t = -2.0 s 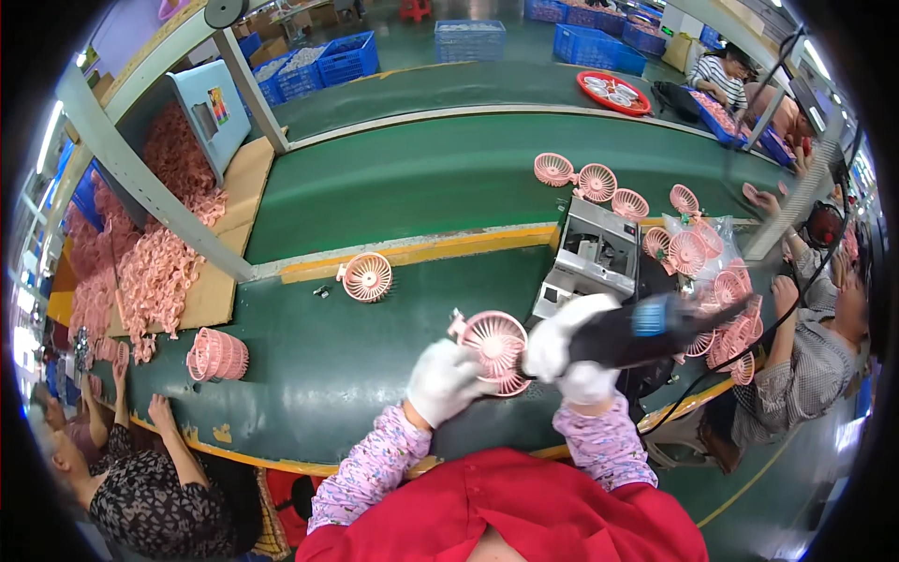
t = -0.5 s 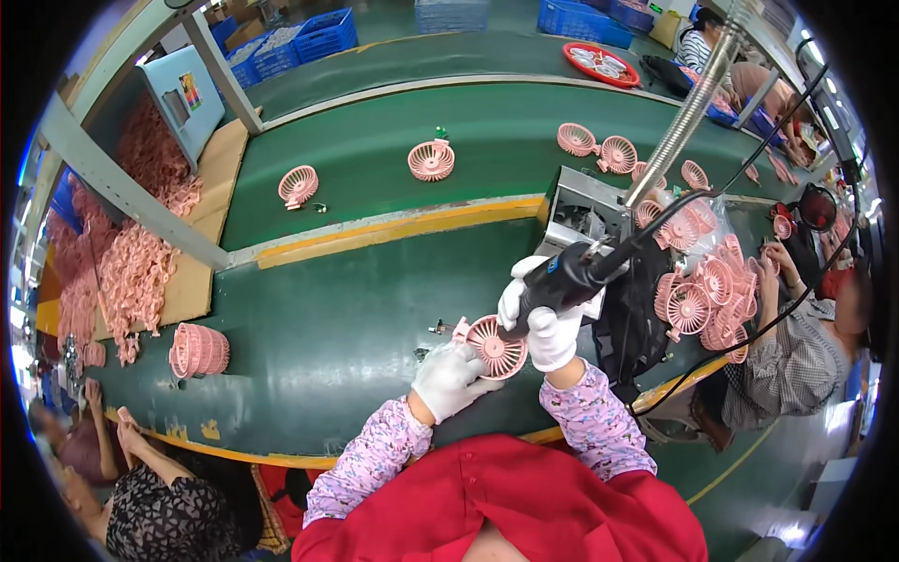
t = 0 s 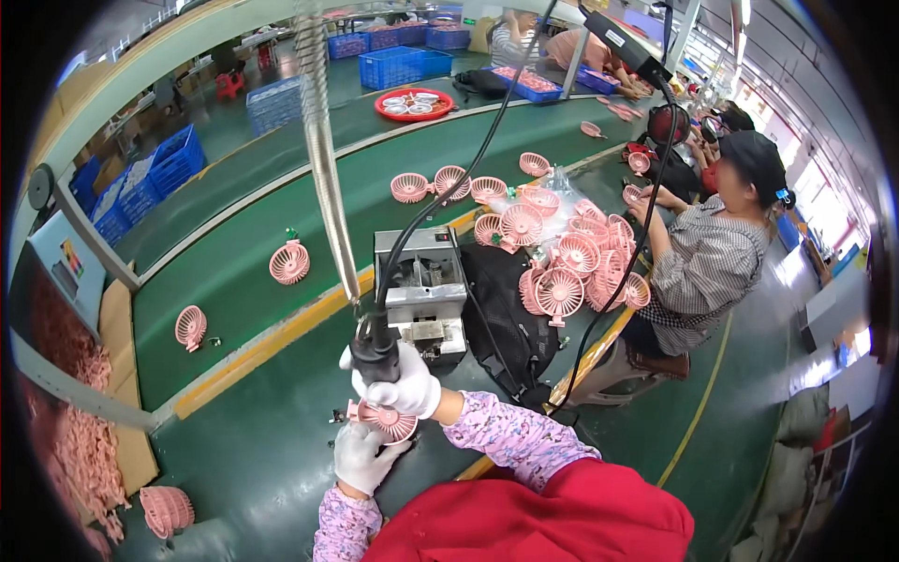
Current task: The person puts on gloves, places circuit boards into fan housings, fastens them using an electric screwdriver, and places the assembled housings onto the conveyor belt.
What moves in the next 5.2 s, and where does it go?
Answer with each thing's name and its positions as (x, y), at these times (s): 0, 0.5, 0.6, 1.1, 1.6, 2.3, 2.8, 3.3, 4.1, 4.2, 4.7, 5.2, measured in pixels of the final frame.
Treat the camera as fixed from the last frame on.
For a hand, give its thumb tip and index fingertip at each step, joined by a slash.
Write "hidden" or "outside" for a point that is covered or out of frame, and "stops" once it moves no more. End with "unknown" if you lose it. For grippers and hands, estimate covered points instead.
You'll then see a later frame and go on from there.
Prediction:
black electric screwdriver: (375, 351) (432, 301) (455, 315) (389, 389) (380, 390) (433, 314) (389, 366) (472, 308) (428, 314) (470, 300) (463, 305) (412, 356)
pink fan housing: (386, 414) (386, 419) (396, 418) (400, 416) (399, 416) (212, 377) stops
pink fan housing: hidden hidden hidden hidden hidden (374, 421) (379, 423) (375, 418) (345, 417) (353, 418) (374, 424) (376, 428)
left hand: (405, 445)/(386, 445) (403, 449)/(385, 449) (412, 448)/(392, 446) (414, 445)/(397, 439) (413, 443)/(396, 434) (409, 453)/(394, 439) (409, 450)/(391, 444) (406, 448)/(392, 446) (382, 441)/(371, 438) (389, 444)/(379, 438) (403, 448)/(395, 441) (408, 451)/(393, 448)
right hand: (365, 400)/(347, 356) (402, 346)/(393, 308) (431, 357)/(404, 319) (383, 444)/(351, 388) (380, 444)/(344, 403) (419, 358)/(398, 308) (376, 412)/(362, 368) (417, 336)/(424, 282) (376, 351)/(385, 320) (392, 326)/(404, 291) (395, 330)/(411, 298) (364, 385)/(372, 362)

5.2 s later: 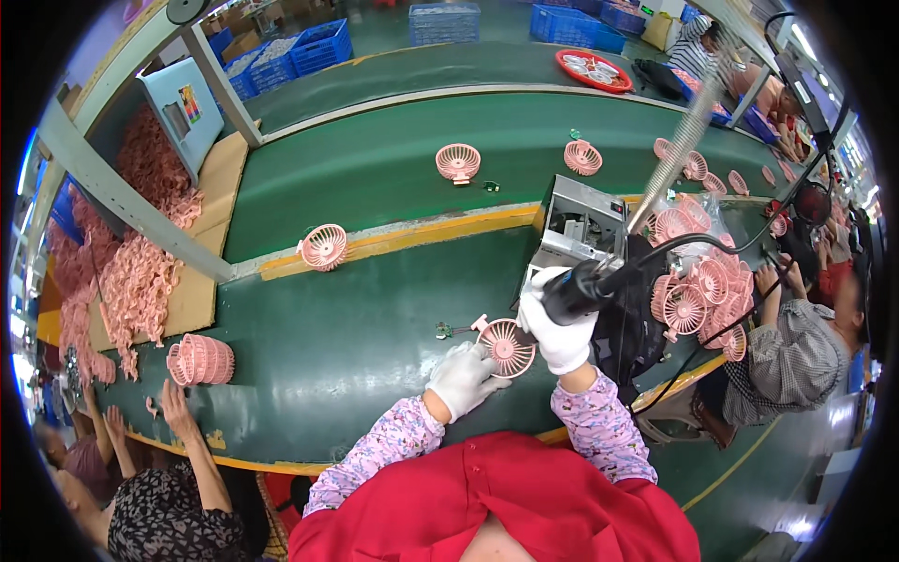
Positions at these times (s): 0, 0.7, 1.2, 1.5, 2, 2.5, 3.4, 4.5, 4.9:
black electric screwdriver: (576, 294) (632, 292) (565, 312) (526, 325) (523, 322) (547, 322) (641, 282) (614, 286) (579, 286)
pink fan housing: (504, 348) (504, 347) (503, 347) (499, 349) (499, 352) (495, 345) (427, 175) stops
pink fan housing: (188, 360) (188, 360) (188, 360) (188, 360) (188, 360) (188, 360) (187, 371) (511, 350) (509, 351)
left hand: (506, 383)/(491, 376) (504, 384)/(487, 376) (505, 382)/(496, 371) (509, 378)/(500, 366) (508, 380)/(498, 366) (498, 373)/(491, 360) (187, 354)/(184, 347) (513, 389)/(495, 382) (511, 390)/(496, 382)
right hand: (519, 304)/(537, 285) (559, 291)/(585, 265) (506, 329)/(523, 301) (478, 342)/(487, 323) (474, 347)/(481, 318) (498, 338)/(508, 312) (580, 295)/(600, 269) (543, 305)/(569, 273) (522, 312)/(536, 281)

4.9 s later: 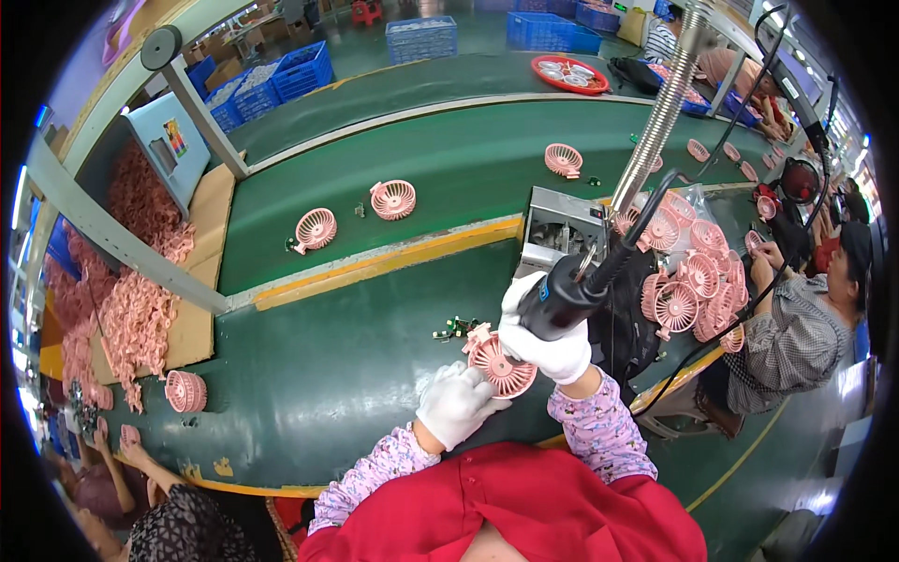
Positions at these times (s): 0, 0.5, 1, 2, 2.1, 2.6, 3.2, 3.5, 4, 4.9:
black electric screwdriver: (560, 298) (606, 258) (564, 303) (521, 327) (537, 324) (592, 255) (549, 285) (564, 293) (592, 279) (647, 297)
pink fan housing: (503, 364) (503, 360) (504, 360) hidden hidden (503, 363) (504, 364) (504, 365) (505, 364) (469, 322)
left hand: (505, 404)/(489, 397) (497, 407)/(485, 391) (509, 399)/(492, 389) (508, 400)/(503, 382) (502, 398)/(495, 383) (497, 405)/(491, 382) (499, 402)/(482, 390) (499, 405)/(485, 391) (501, 402)/(484, 391) (466, 359)/(456, 343)
right hand: (503, 329)/(514, 296) (548, 270)/(561, 258) (495, 337)/(509, 305) (469, 376)/(468, 342) (479, 371)/(482, 338) (538, 273)/(552, 257) (496, 316)/(507, 296) (508, 323)/(520, 294) (535, 295)/(550, 275) (556, 303)/(577, 282)

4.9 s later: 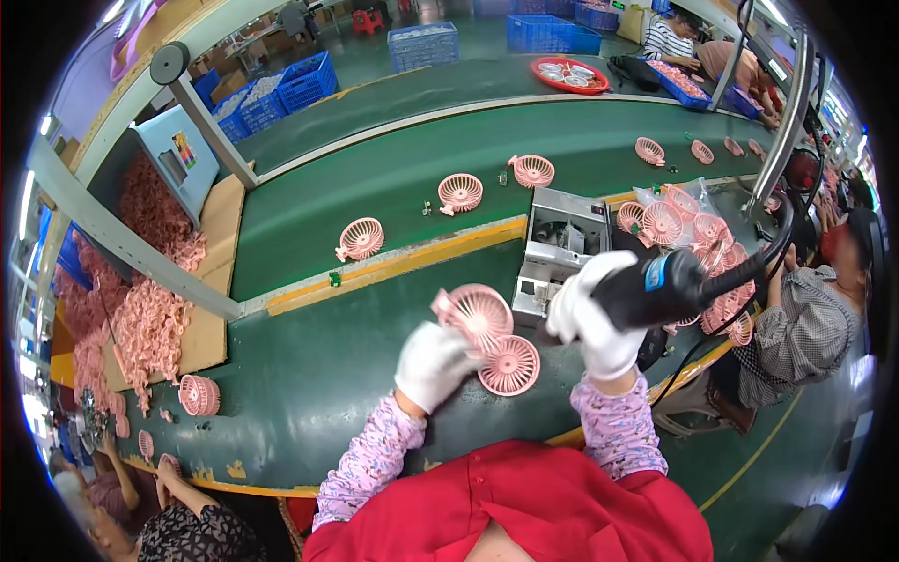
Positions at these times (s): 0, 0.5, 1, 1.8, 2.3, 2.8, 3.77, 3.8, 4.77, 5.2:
black electric screwdriver: (652, 291) (593, 283) (554, 302) (608, 274) (532, 326) (596, 326) (553, 301) (552, 302) (627, 282) (561, 310)
pink fan housing: (476, 319) (445, 211) stops
pink fan housing: (508, 365) (505, 365) (506, 363) (507, 363) (506, 363) (499, 355) (353, 249) stops
left hand: (477, 360)/(467, 344) (500, 401)/(494, 387) (506, 400)/(493, 389) (507, 400)/(494, 389) (512, 396)/(504, 383) (496, 384)/(488, 373) (515, 371)/(501, 351) (514, 372)/(502, 355) (502, 396)/(498, 372) (508, 398)/(499, 389)
right hand: (562, 299)/(582, 278) (534, 299)/(549, 276) (503, 321)/(517, 301) (549, 280)/(567, 261) (481, 349)/(492, 326) (520, 348)/(529, 311) (503, 321)/(516, 301) (503, 321)/(516, 302) (551, 290)/(574, 265) (503, 335)/(518, 309)

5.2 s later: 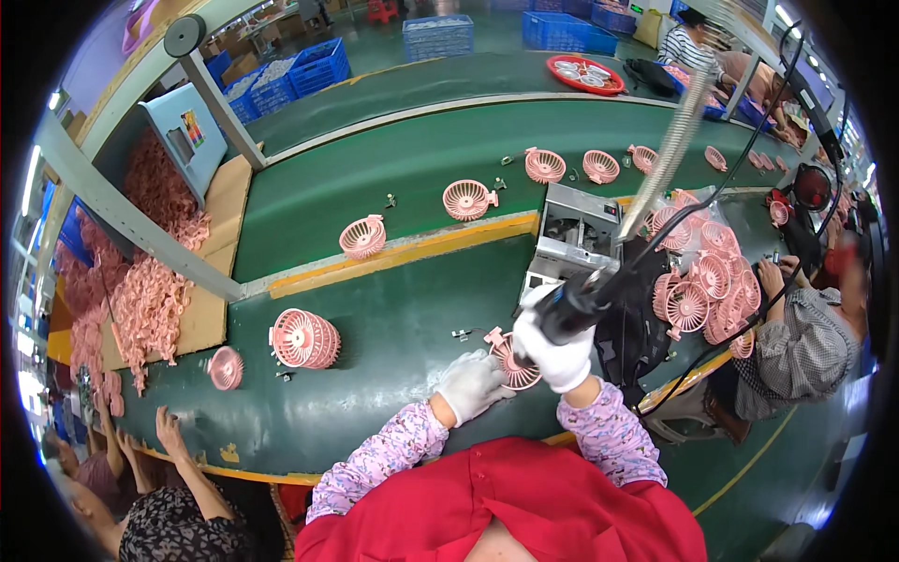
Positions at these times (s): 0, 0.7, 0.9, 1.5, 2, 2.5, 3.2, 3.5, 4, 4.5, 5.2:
black electric screwdriver: (572, 308) (597, 325) (609, 334) (633, 255) (669, 285) (568, 278) (617, 254) (626, 277) (536, 307) (643, 257) (563, 279)
pink fan housing: (515, 361) (470, 314) (407, 222) (611, 178) stops
pink fan housing: (296, 337) (296, 337) (296, 337) (326, 335) (491, 355) (501, 352) (501, 350) (504, 351) (506, 356) (405, 260) (396, 224)
left hand: (510, 393)/(501, 384) (485, 341)/(477, 331) (427, 267)/(414, 235) (340, 358)/(325, 342) (494, 397)/(491, 383) (503, 391)/(488, 382) (497, 393)/(485, 381) (504, 390)/(487, 382) (511, 389)/(502, 375) (444, 327)/(434, 299) (497, 390)/(485, 378)
right hand: (512, 329)/(529, 304) (529, 350)/(543, 313) (554, 352)/(565, 318) (573, 260)/(593, 242) (581, 296)/(606, 264) (501, 304)/(519, 279) (562, 264)/(578, 248) (549, 299)/(567, 273) (480, 342)/(488, 313) (575, 264)/(594, 247) (503, 298)/(518, 278)

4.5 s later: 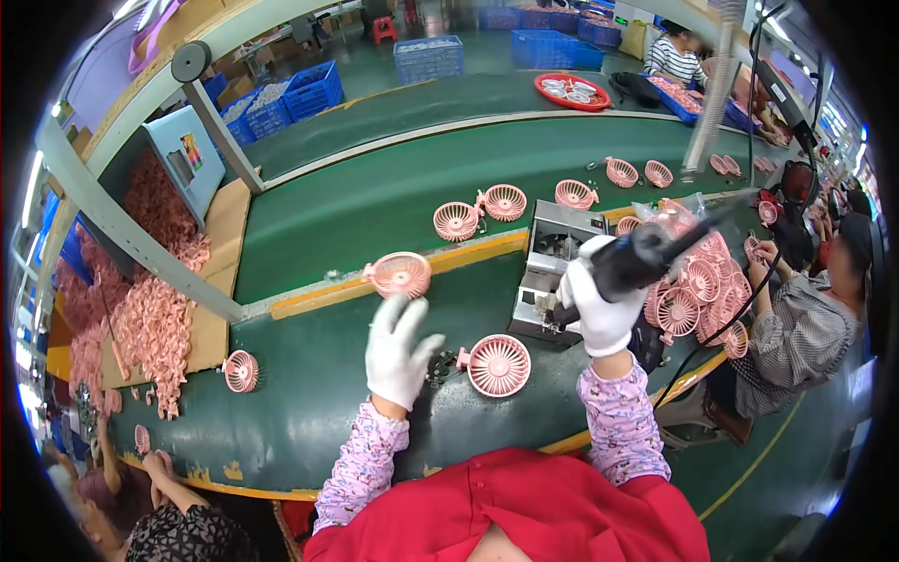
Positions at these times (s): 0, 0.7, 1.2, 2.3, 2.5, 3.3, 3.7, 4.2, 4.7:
black electric screwdriver: (629, 263) (553, 290) (537, 285) (604, 275) (598, 291) (635, 304) (597, 279) (540, 299) (557, 295)
pink fan housing: (402, 277) (392, 243) stops
pink fan housing: (499, 365) (498, 365) (498, 365) (500, 361) (500, 361) (455, 322) (340, 254) stops
left hand: (441, 343)/(431, 316) (495, 402)/(483, 391) (494, 401)/(480, 390) (505, 400)/(487, 393) (504, 398)/(487, 392) (462, 360)/(450, 351) (499, 403)/(488, 391) stops
right hand: (564, 275)/(581, 257) (497, 311)/(511, 291) (492, 318)/(497, 290) (549, 285)/(564, 268) (532, 312)/(546, 285) (568, 318)/(571, 288) (540, 298)/(557, 279) (499, 324)/(506, 303) (505, 323)/(514, 301)

